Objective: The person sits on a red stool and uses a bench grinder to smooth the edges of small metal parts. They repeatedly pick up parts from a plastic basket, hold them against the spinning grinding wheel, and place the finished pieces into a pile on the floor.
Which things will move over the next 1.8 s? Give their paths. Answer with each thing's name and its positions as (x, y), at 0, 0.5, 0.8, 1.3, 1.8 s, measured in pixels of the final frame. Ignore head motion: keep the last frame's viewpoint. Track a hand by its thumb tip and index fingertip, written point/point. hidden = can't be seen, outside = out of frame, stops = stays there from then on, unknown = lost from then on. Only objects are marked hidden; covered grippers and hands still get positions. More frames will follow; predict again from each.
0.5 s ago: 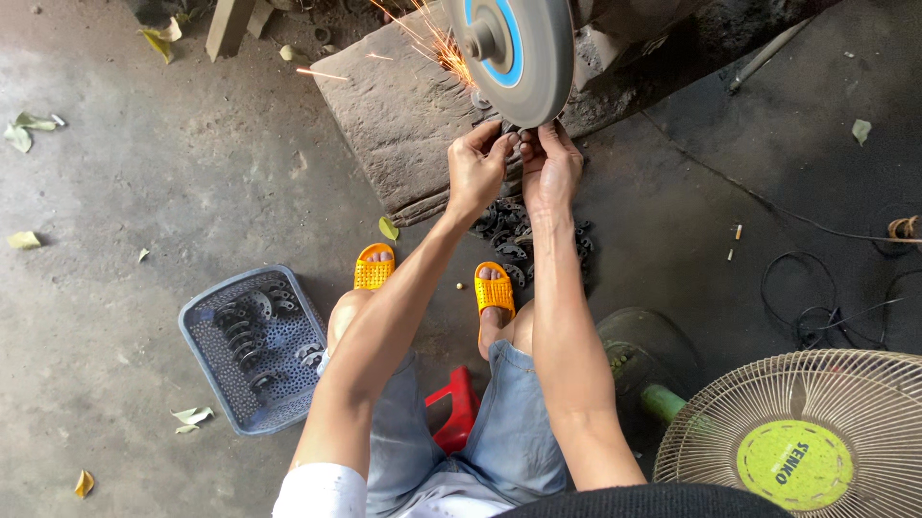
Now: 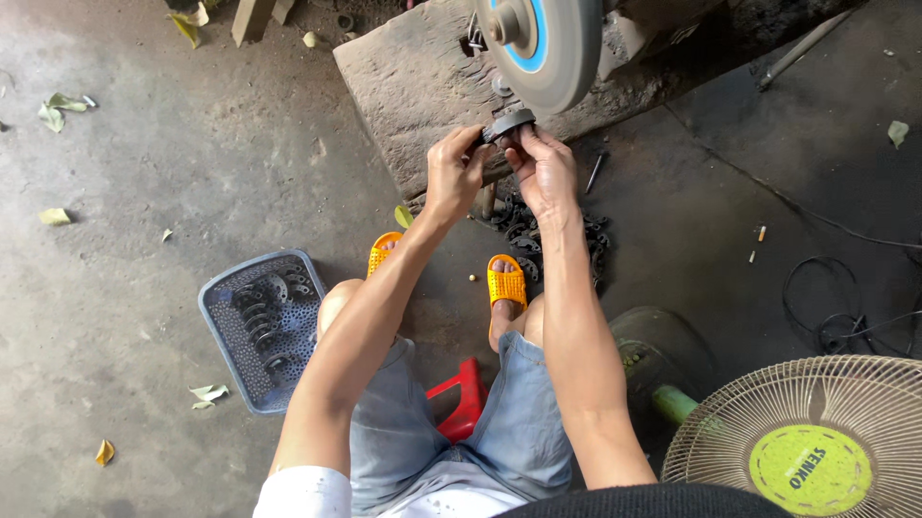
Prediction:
curved dark metal part: (506, 125) (526, 119) (531, 116) (519, 117) (517, 156)
left hand: (492, 142)/(489, 131) (523, 137)/(527, 131) (527, 124)/(529, 113) (514, 128)/(517, 120) (523, 191)/(518, 180)
right hand: (523, 124)/(519, 124) (554, 102)/(547, 111) (567, 101)/(557, 108) (548, 102)/(542, 110) (522, 136)/(513, 143)

